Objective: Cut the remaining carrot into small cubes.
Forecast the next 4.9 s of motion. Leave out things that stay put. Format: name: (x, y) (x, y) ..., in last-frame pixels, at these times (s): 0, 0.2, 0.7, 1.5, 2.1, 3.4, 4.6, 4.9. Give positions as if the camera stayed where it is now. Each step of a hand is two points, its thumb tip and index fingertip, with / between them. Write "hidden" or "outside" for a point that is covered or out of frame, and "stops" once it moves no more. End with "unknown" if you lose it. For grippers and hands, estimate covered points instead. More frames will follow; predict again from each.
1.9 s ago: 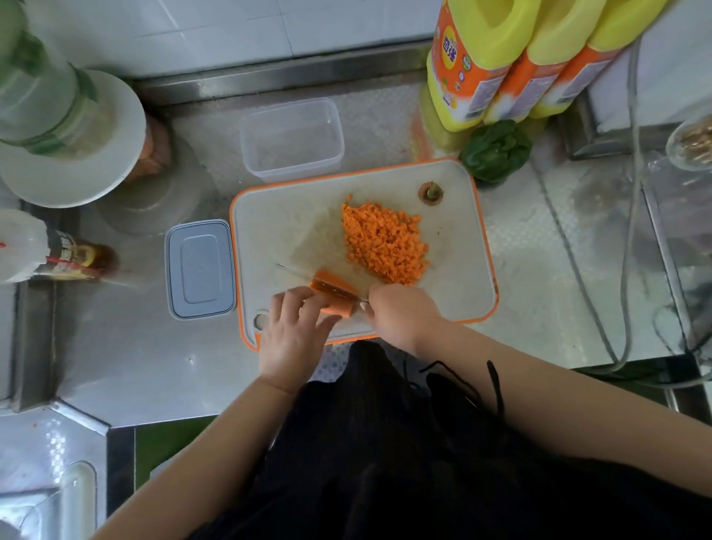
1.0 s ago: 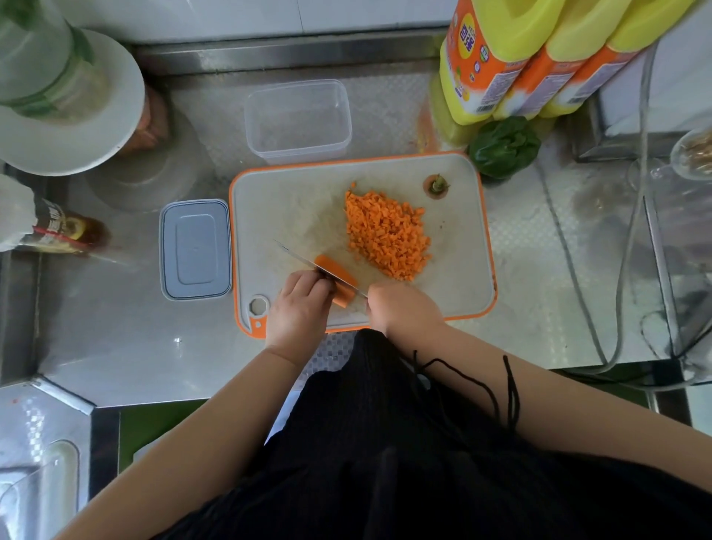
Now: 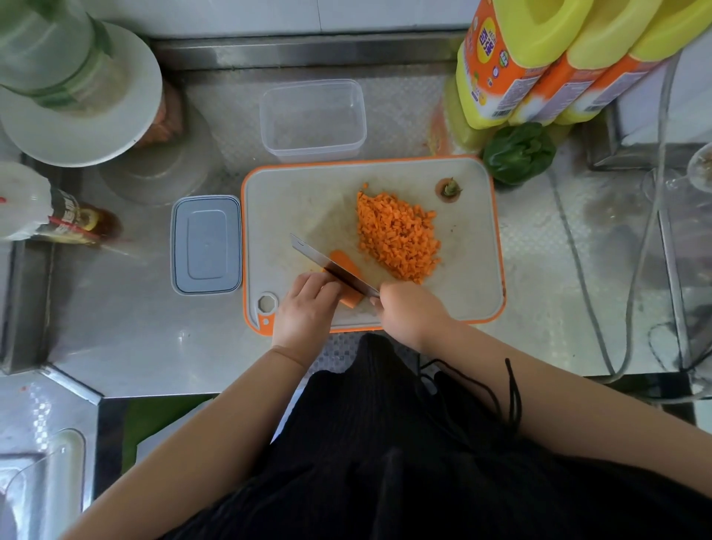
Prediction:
right hand: (378, 298)/(387, 312) (384, 305)/(386, 313) (388, 304)/(379, 307) (378, 309)/(383, 313) (372, 301)/(372, 309) (372, 312)/(374, 316) (383, 311)/(379, 317) (371, 309)/(371, 311)

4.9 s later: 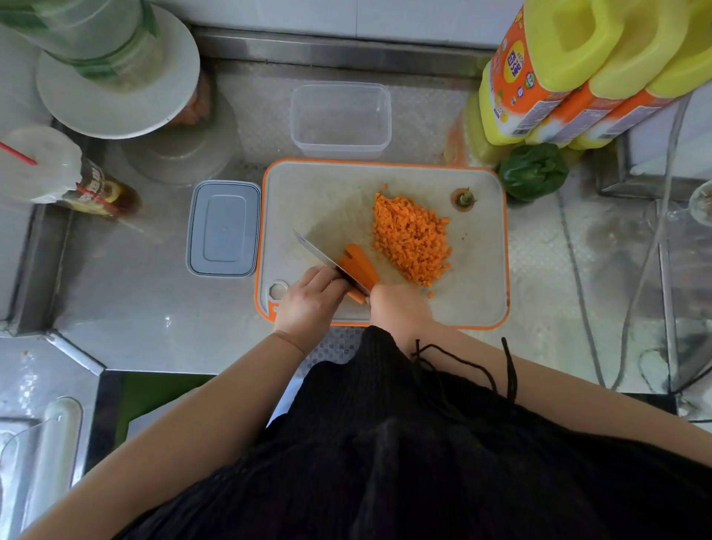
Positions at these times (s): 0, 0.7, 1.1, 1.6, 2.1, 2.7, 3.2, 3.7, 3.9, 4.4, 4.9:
steel kitchen knife: (333, 264) (341, 267) (337, 266) (334, 264) (340, 263) (338, 267) (331, 270) (333, 269) (334, 265) (352, 283) (360, 287)
left hand: (338, 289)/(346, 283) (340, 287)/(340, 283) (338, 287)/(340, 282) (337, 288)/(340, 282) (334, 289)/(340, 283) (334, 284)/(333, 280) (326, 291)/(335, 284) (335, 289)/(336, 283) (334, 293)/(336, 281) (330, 261)/(332, 252) (378, 261)/(341, 276)
right hand: (380, 305)/(380, 307) (385, 308)/(392, 317) (390, 315)/(389, 320) (380, 310)/(379, 315) (373, 298)/(387, 309) (378, 301)/(389, 310) (383, 312)/(382, 314) (374, 304)/(383, 314) (369, 296)/(385, 308) (378, 301)/(384, 290) (385, 304)/(387, 283)

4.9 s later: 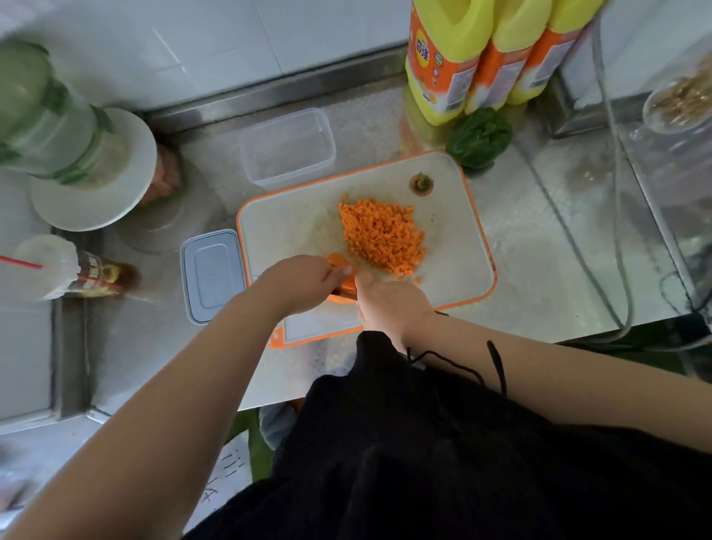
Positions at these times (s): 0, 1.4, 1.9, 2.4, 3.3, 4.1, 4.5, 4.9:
steel kitchen knife: (343, 293) (350, 248) (350, 251) (343, 258) (321, 275) (320, 280) (324, 274) (320, 282)
carrot piece cut into thin sticks: (342, 281) (342, 291) (339, 293) (332, 301) stops
left hand: (349, 263)/(322, 287) (324, 304)/(326, 289) (322, 301)/(326, 281) (319, 301)/(329, 282) (320, 321)/(320, 300) (315, 312)/(323, 299) stops
right hand: (370, 302)/(367, 281) (387, 282)/(395, 275) (386, 284)/(395, 276) (380, 287)/(388, 281) (359, 297)/(367, 295) (362, 299)/(371, 298) (362, 295)/(370, 293) (359, 301)/(367, 300)

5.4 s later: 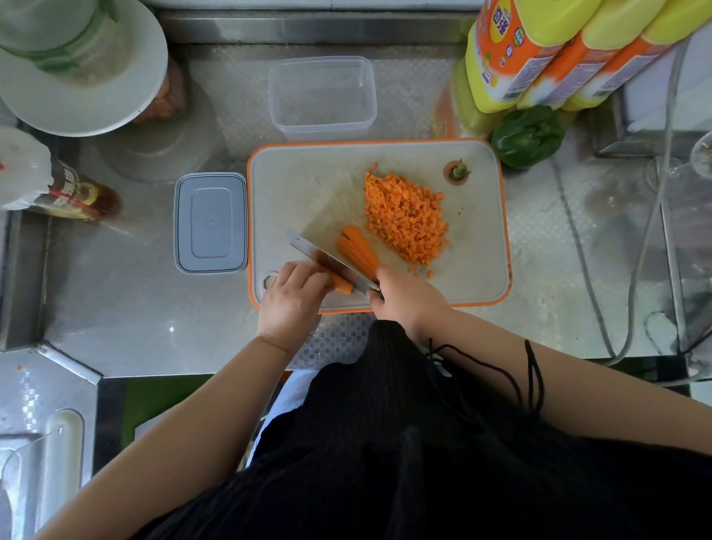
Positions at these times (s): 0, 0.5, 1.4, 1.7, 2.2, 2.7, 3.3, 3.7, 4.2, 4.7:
steel kitchen knife: (332, 262) (330, 261) (319, 257) (323, 251) (325, 259) (316, 257) (325, 244) (320, 257) stops
right hand: (370, 289)/(382, 290) (368, 288)/(380, 291) (367, 285)/(377, 296) (359, 279)/(377, 291) (364, 286)/(382, 296) (362, 284)/(377, 293) (356, 272)/(378, 284) (359, 285)/(377, 294) (353, 285)/(367, 290) (352, 283)/(373, 295)

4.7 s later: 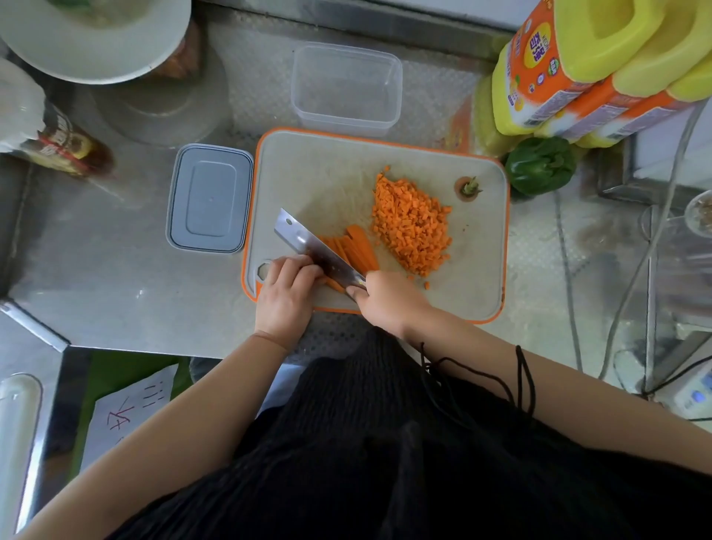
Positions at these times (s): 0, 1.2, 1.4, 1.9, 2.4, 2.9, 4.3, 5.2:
steel kitchen knife: (318, 249) (332, 256) (316, 259) (346, 291) (391, 216) (399, 211) (405, 207) (400, 235)
carrot piece cut into thin sticks: (330, 281) (332, 274) (328, 271) (344, 265) (348, 281) (353, 280) (353, 280) (351, 264)
stack of carrot slices: (360, 247) (360, 247) (360, 247) (360, 247) (360, 247) (362, 257) (329, 219) (321, 210)
left hand: (310, 276)/(314, 269) (306, 268)/(308, 262) (272, 276)/(288, 264) (349, 284)/(337, 284) (316, 289)/(341, 255) (356, 275)/(350, 244) (332, 236)/(342, 205) (328, 284)/(326, 246)
right hand: (350, 284)/(370, 299) (366, 285)/(384, 299) (363, 298)/(374, 283) (365, 310)/(374, 285) (403, 271)/(418, 275) (412, 265)/(425, 267) (416, 262)/(428, 264) (416, 282)/(428, 288)

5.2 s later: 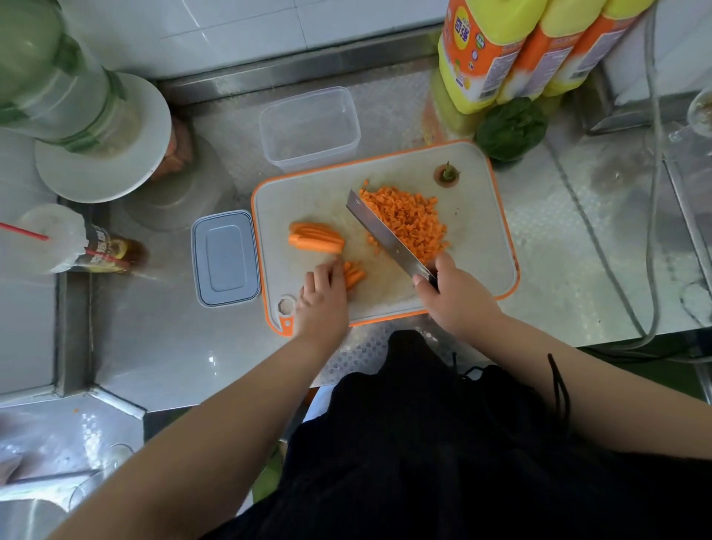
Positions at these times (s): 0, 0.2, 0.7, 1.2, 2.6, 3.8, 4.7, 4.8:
steel kitchen knife: (387, 237) (387, 258) (392, 262) (390, 258) (382, 271) (370, 275) (353, 271) (347, 267)
carrot piece cut into thin sticks: (348, 276) (360, 279) (357, 287) (364, 285) (367, 276) (362, 280) (358, 286) (357, 286)
left hand: (343, 301)/(332, 267) (366, 291)/(341, 260) (344, 316)/(336, 272) (379, 303)/(348, 273) (370, 282)/(362, 285) (368, 286)/(363, 288) stops
right hand: (415, 275)/(430, 277) (420, 282)/(436, 288) (426, 285)/(441, 294) (426, 284)/(440, 290) (424, 292)/(436, 298) (417, 295)/(425, 304) (406, 300)/(408, 307) (394, 289)/(406, 299)

